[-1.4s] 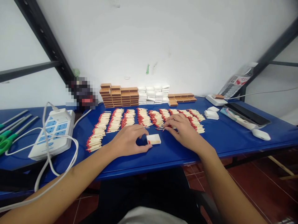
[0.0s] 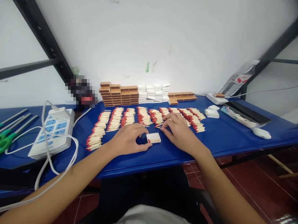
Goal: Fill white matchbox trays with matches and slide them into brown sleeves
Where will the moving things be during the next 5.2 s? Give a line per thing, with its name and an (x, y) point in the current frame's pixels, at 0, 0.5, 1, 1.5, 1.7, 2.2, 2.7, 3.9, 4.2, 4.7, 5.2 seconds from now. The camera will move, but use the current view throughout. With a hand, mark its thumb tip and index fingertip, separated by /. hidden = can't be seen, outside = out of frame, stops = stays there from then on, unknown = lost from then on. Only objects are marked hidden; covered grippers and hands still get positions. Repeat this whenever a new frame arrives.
red-tipped match: hidden hidden hidden hidden hidden (159, 128) (159, 128) (156, 134) hidden hidden hidden
right hand: (163, 127)/(164, 130) (162, 127)/(162, 130) (161, 128)/(161, 129) (160, 128)/(158, 132) (157, 134)/(157, 138) (165, 126)/(165, 130) (163, 127)/(164, 130) (157, 131)/(159, 134) (164, 125)/(162, 124) (165, 126)/(166, 129) (165, 127)/(165, 130)

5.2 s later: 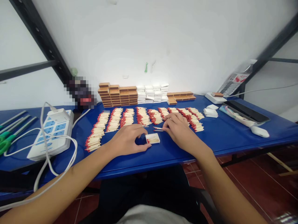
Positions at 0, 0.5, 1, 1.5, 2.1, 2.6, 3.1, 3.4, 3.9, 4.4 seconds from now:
red-tipped match: (159, 130) (158, 131) (157, 130) (152, 138) hidden hidden hidden hidden hidden hidden
right hand: (164, 127)/(164, 130) (162, 129)/(163, 132) (161, 128)/(161, 131) (157, 135)/(157, 138) (163, 126)/(163, 127) (164, 125)/(161, 122) (163, 125)/(163, 125) (163, 126)/(162, 129) (162, 127)/(161, 131) (155, 136)/(154, 140)

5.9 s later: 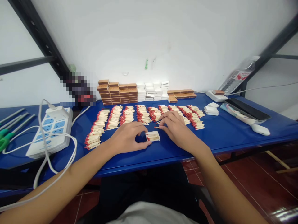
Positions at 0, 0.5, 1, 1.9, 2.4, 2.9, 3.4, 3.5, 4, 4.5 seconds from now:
red-tipped match: hidden hidden (160, 126) (176, 129) (174, 126) (174, 127) (173, 129) (174, 129) (162, 130) (155, 135)
right hand: (160, 125)/(161, 129) (159, 125)/(157, 126) (163, 124)/(164, 126) (177, 126)/(178, 128) (176, 124)/(175, 126) (176, 125)/(177, 128) (176, 126)/(178, 130) (175, 126)/(178, 129) (165, 129)/(166, 132) (158, 135)/(158, 137)

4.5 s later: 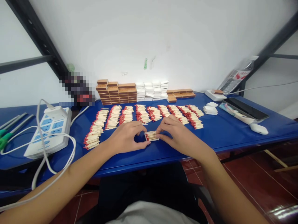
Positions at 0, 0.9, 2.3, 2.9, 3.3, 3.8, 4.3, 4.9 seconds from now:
red-tipped match: hidden hidden (171, 127) (154, 133) hidden hidden hidden hidden
red-tipped match: hidden hidden hidden hidden hidden (172, 125) (162, 128) hidden
right hand: (157, 134)/(157, 136) (156, 131)/(157, 134) (172, 127)/(173, 128) (157, 132)/(158, 135) (171, 124)/(172, 126) (174, 124)/(174, 126) (167, 126)/(168, 130) (171, 122)/(171, 126)

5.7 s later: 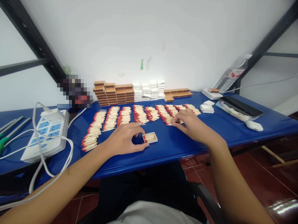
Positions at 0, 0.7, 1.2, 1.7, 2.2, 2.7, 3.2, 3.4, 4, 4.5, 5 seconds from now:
red-tipped match: hidden hidden (169, 125) (151, 137) hidden hidden hidden hidden hidden hidden hidden
red-tipped match: hidden hidden hidden hidden hidden (169, 124) (155, 135) (151, 138) hidden hidden hidden
right hand: (173, 123)/(175, 126) (161, 130)/(160, 134) (172, 124)/(174, 127) (155, 137)/(156, 141) (177, 121)/(176, 123) (172, 123)/(174, 126) (159, 134)/(160, 138) (156, 136)/(155, 141) (154, 136)/(155, 142) (167, 123)/(167, 127) (173, 122)/(174, 125)

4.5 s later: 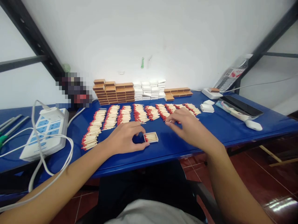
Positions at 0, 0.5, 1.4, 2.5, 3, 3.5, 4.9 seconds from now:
red-tipped match: hidden hidden hidden (169, 124) (164, 126) (150, 136) hidden
right hand: (168, 123)/(167, 126) (173, 121)/(174, 124) (164, 125)/(163, 129) (171, 123)/(173, 125) (167, 125)/(169, 128) (151, 134)/(152, 137) (158, 133)/(155, 137)

